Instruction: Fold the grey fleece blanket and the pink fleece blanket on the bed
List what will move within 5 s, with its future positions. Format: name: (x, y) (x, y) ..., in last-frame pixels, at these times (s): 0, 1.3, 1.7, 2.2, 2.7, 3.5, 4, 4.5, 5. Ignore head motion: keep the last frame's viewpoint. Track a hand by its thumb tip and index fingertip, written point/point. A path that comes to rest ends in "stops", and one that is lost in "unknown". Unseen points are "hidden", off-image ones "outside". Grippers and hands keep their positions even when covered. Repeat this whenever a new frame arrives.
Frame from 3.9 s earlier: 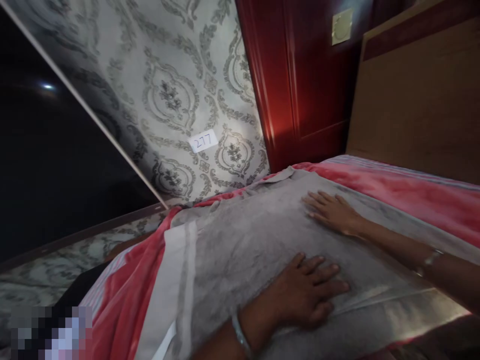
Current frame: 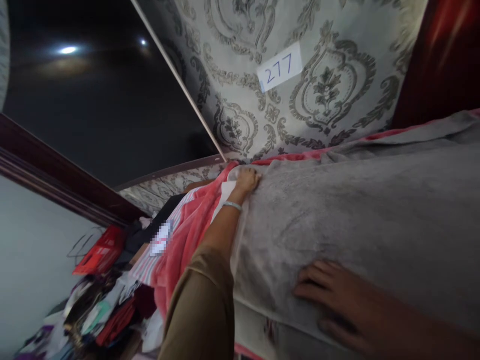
right hand: (320, 330)/(291, 301) outside outside/(454, 302) outside unknown

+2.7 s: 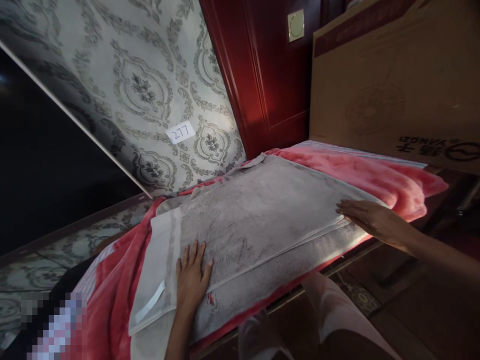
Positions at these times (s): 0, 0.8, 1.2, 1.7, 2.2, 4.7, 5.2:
grey fleece blanket with pale stripes: (247, 220) (247, 220) (247, 220) (247, 220) (247, 220) (250, 225) (259, 219)
left hand: (206, 260)/(204, 244) (205, 263)/(204, 246) (206, 264)/(205, 246) (206, 266)/(204, 248) (209, 267)/(206, 248) (151, 307)/(147, 337) (154, 241)/(155, 237)
right hand: (348, 215)/(335, 212) (283, 211)/(277, 197) (302, 206)/(302, 195) (276, 190)/(275, 182) (277, 194)/(278, 186) unknown

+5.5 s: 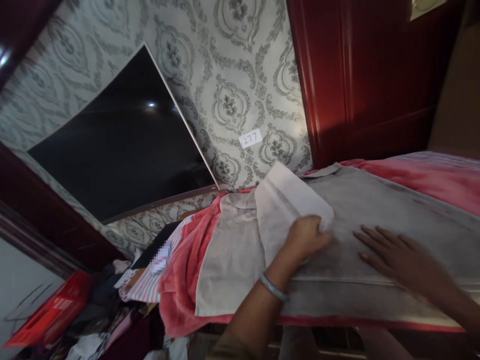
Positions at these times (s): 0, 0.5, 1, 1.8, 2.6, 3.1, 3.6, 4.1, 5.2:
grey fleece blanket with pale stripes: (330, 225) (340, 223) (340, 222) (337, 227) (328, 230) (326, 228) (333, 226) stops
left hand: (323, 234)/(320, 235) (333, 252)/(340, 250) (342, 267)/(345, 256) (271, 273)/(274, 248) (271, 285)/(278, 262) (272, 287)/(279, 264) (271, 282)/(280, 261) (275, 236)/(277, 221) (284, 200)/(277, 194)

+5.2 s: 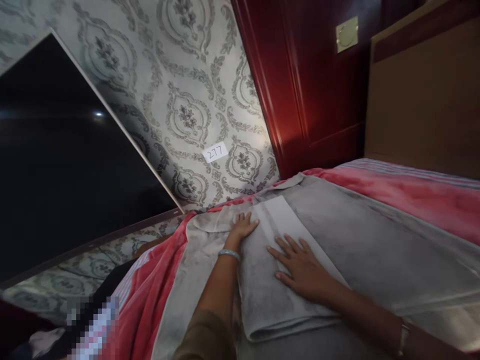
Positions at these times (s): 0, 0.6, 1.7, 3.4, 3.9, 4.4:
grey fleece blanket with pale stripes: (307, 250) (307, 250) (316, 254) (295, 249) (295, 252) (294, 255)
left hand: (259, 220)/(251, 213) (273, 265)/(266, 244) (252, 268)/(247, 285) unknown
right hand: (276, 274)/(267, 250) (306, 272)/(293, 249) (320, 248)/(322, 245) (234, 215)/(239, 214) (233, 219)/(237, 217) (231, 223)/(231, 215)

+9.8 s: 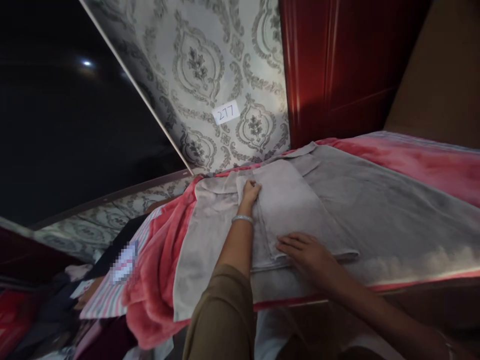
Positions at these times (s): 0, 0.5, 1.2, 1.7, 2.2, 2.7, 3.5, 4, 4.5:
left hand: (261, 185)/(256, 182) (260, 187)/(256, 182) (259, 188)/(258, 188) (259, 188)/(258, 187) (258, 188)/(258, 187) (257, 189)/(258, 187) (257, 189)/(258, 187) (257, 189)/(256, 184) (258, 174)/(258, 169)
right hand: (288, 250)/(275, 247) (284, 252)/(270, 248) (279, 248)/(274, 249) (284, 253)/(278, 255) (281, 258)/(277, 259) (282, 258)/(279, 260) (284, 254)/(275, 251) (290, 257)/(281, 259) (290, 258)/(279, 258)

